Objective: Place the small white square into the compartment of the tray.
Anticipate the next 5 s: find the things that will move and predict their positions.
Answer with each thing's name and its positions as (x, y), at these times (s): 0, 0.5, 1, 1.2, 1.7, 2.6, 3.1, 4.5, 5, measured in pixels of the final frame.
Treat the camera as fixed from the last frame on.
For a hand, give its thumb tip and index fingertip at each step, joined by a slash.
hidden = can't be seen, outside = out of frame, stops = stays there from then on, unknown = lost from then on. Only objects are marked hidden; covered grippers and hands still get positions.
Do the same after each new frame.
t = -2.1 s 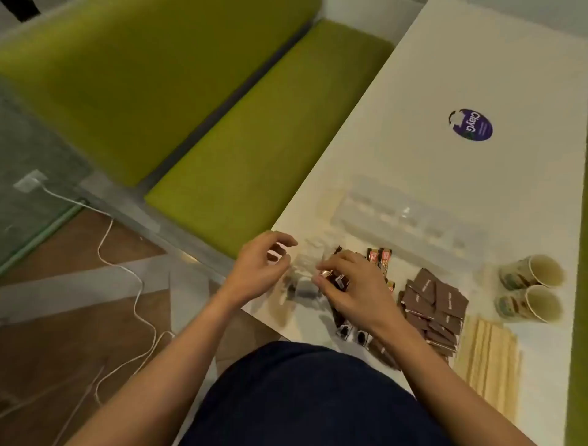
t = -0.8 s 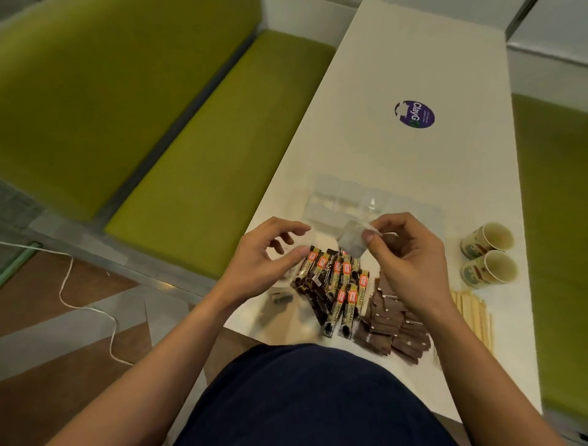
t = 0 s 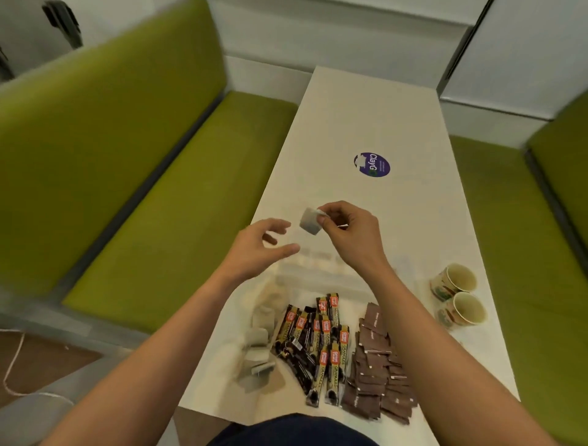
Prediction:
small white tea bag: (311, 221) (297, 251) (298, 251) (298, 251) (298, 251) (298, 251) hidden hidden hidden
small white tea bag: (262, 370) (262, 370) (262, 370) (262, 370) (262, 368) (331, 257) (298, 253) hidden hidden
small white tea bag: (256, 355) (256, 355) (256, 355) (256, 355) (254, 360) (271, 271) (286, 210) (301, 255) (297, 258)
left hand: (298, 245)/(291, 224) (287, 264)/(289, 265) (284, 264)/(284, 257) (253, 285)/(255, 278) (248, 373)/(250, 350) (263, 273)/(265, 264) (279, 210)/(280, 204) (297, 243)/(295, 245) (293, 244)/(293, 232)
right hand: (322, 217)/(318, 212) (302, 241)/(302, 238) (301, 239)/(308, 238) (304, 251)/(306, 250) (271, 373)/(272, 359) (348, 258)/(349, 251) (304, 244)/(304, 242) (308, 263)/(314, 263) (309, 265)/(317, 262)

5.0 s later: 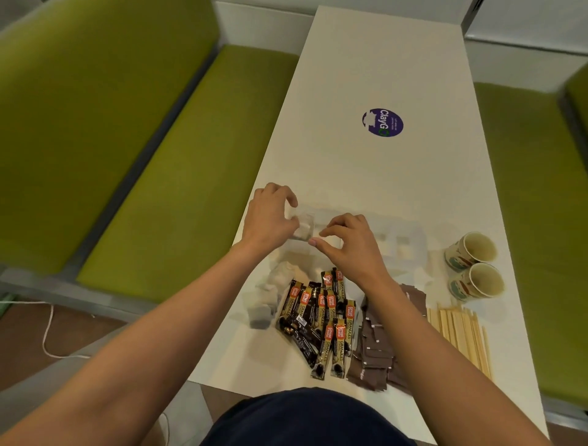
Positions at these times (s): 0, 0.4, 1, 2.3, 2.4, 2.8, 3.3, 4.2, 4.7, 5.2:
small white tea bag: (259, 316) (259, 316) (250, 313) (300, 227) (300, 231) hidden hidden hidden hidden hidden
small white tea bag: (266, 298) (266, 298) (272, 305) (313, 215) (308, 220) (300, 226) (302, 231) (295, 233) (295, 233) hidden
small white tea bag: hidden hidden hidden (264, 307) (264, 307) (264, 307) (264, 307) (261, 315) (281, 253) (297, 228)
small white tea bag: hidden hidden hidden hidden hidden (270, 287) (270, 287) (275, 291) (319, 258) (332, 234)
left hand: (294, 217)/(294, 205) (250, 279)/(249, 270) (248, 312)/(246, 312) (299, 217)/(298, 214) (294, 217)/(298, 212) (285, 213)/(297, 207) (293, 227)/(300, 227) (259, 306)/(257, 303) (273, 249)/(275, 244) (295, 218)/(297, 216)
right hand: (312, 240)/(320, 235) (287, 282)/(283, 276) (271, 285)/(273, 286) (323, 210)/(320, 206) (314, 212)/(311, 210) (306, 215)/(304, 215) (299, 219)/(303, 217) (279, 283)/(279, 277) (324, 257)/(326, 247) (343, 230)/(339, 224)

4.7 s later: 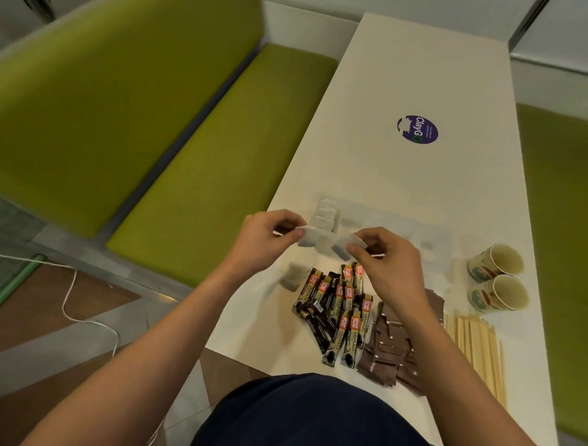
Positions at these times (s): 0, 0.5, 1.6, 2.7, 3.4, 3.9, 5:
small white tea bag: (309, 236) (325, 218) hidden hidden hidden hidden hidden
small white tea bag: (345, 246) (362, 223) (326, 218) (325, 216) (324, 216) (324, 216) hidden
small white tea bag: (291, 278) (291, 278) (291, 278) (291, 278) (291, 278) (292, 276) (309, 214)
small white tea bag: hidden hidden (305, 260) (305, 260) (305, 260) (305, 260) (330, 252)
left hand: (301, 232)/(304, 227) (323, 208)/(326, 206) (316, 212)/(322, 205) (318, 208)/(324, 206) (289, 238)/(294, 229) (296, 268)/(297, 258) (305, 211)/(307, 203)
right hand: (350, 245)/(353, 236) (372, 221)/(369, 215) (337, 207)/(344, 195) (339, 204)/(336, 205) (346, 220)/(345, 218) (351, 197)/(341, 189) (342, 250)/(342, 251)

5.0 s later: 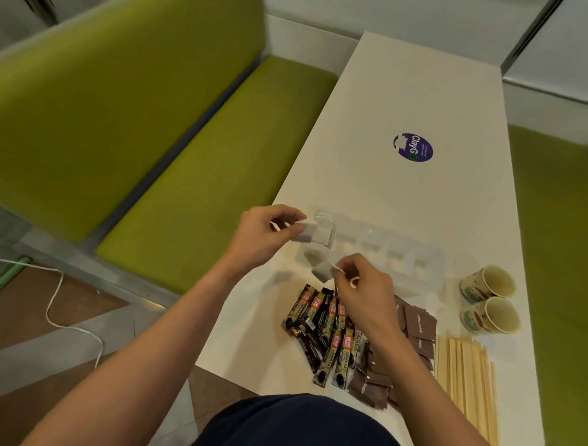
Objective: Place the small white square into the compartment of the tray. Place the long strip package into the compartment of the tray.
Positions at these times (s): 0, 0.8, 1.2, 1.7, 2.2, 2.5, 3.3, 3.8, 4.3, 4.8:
small white tea bag: (305, 231) (321, 234) hidden hidden hidden hidden hidden hidden hidden hidden
small white tea bag: (324, 269) (339, 223) (321, 232) stops
black and gold coffee stick: (300, 306) (300, 306) (300, 306) (300, 306) (301, 304) (293, 296) (349, 222) (344, 231) stops
black and gold coffee stick: (313, 310) (313, 310) (313, 310) (313, 310) (312, 309) (312, 306) (378, 254) (357, 232) stops
left hand: (300, 227)/(303, 219) (318, 226)/(324, 218) (310, 215)/(316, 211) (299, 244)/(304, 239) (311, 301)/(315, 283) (298, 289)/(301, 278) (354, 207)/(353, 209) (349, 211)/(351, 212) (350, 214)/(350, 206) (322, 293)/(321, 287)
right hand: (336, 268)/(336, 269) (347, 214)/(345, 213) (326, 223)/(326, 217) (337, 240)/(338, 240) (309, 306)/(321, 283) (312, 297)/(320, 286) (397, 247)/(395, 246) (365, 215)/(361, 222) (364, 217)/(367, 209) (343, 298)/(347, 297)

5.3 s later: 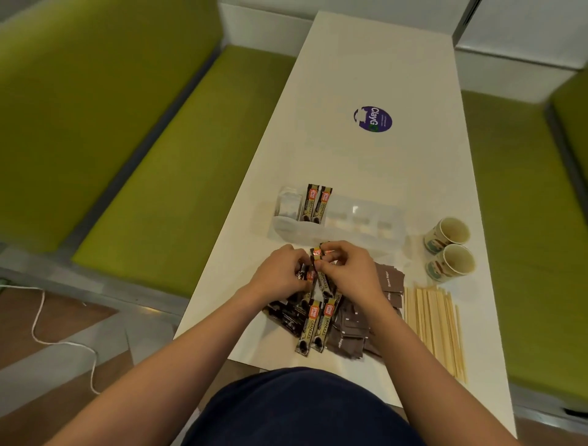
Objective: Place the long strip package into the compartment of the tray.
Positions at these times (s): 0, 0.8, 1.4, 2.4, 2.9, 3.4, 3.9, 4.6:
black and gold coffee stick: (302, 276) (311, 202) (307, 205) (311, 204) hidden hidden hidden hidden
black and gold coffee stick: (321, 271) (340, 204) (319, 207) (323, 206) (323, 206) (323, 206) hidden hidden
black and gold coffee stick: (316, 267) (316, 267) (316, 267) (323, 266) (314, 192) (310, 207) stops
black and gold coffee stick: (327, 261) (327, 261) (327, 261) (332, 262) (349, 239) (353, 201) (322, 207) (317, 207)
left hand: (313, 285)/(310, 263) (311, 183)/(314, 184) (314, 189)/(310, 183) (327, 268)/(320, 250) (311, 186)/(312, 183) (314, 198)/(316, 195) (309, 197)/(310, 186) (306, 264)/(298, 262)
right hand: (318, 263)/(320, 249) (355, 196)/(354, 196) (323, 193)/(325, 191) (331, 255)/(333, 245) (349, 240)/(352, 232) (361, 192)/(360, 195) (328, 194)/(327, 200) (322, 264)/(321, 265)

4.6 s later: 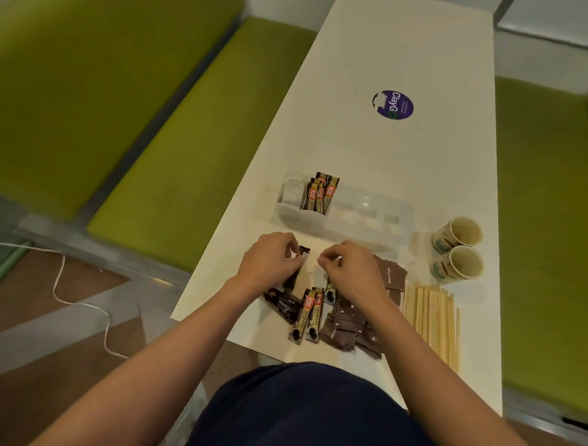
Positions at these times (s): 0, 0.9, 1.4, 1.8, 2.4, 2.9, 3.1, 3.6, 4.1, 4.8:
black and gold coffee stick: (296, 269) (302, 191) (314, 192) (315, 193) (311, 195) (311, 197) (310, 199) (310, 199) (310, 199) hidden
black and gold coffee stick: (330, 290) (335, 273) (358, 222) (349, 208) (337, 189) (323, 197) (320, 198) (320, 198) (320, 198) hidden
black and gold coffee stick: (280, 306) (280, 306) (280, 306) (280, 306) (280, 306) (280, 306) (280, 306) (272, 301) (268, 266) (312, 195)
black and gold coffee stick: (288, 299) (288, 299) (288, 299) (288, 299) (288, 299) (288, 299) (288, 299) (282, 293) (290, 253) (357, 203)
left hand: (305, 254)/(297, 251) (304, 182)/(301, 178) (319, 183)/(314, 180) (315, 190)/(310, 185) (312, 190)/(312, 178) (303, 192)/(315, 175) (289, 216)/(297, 203) (268, 309)/(273, 276) (251, 270)/(255, 266) (314, 179)/(321, 174)
right hand: (321, 255)/(321, 256) (332, 250)/(332, 251) (373, 209)/(372, 193) (361, 176)/(369, 178) (351, 176)/(341, 166) (330, 193)/(340, 183) (330, 220)/(335, 214) (278, 297)/(277, 279) (296, 253)/(287, 241) (359, 201)/(371, 187)

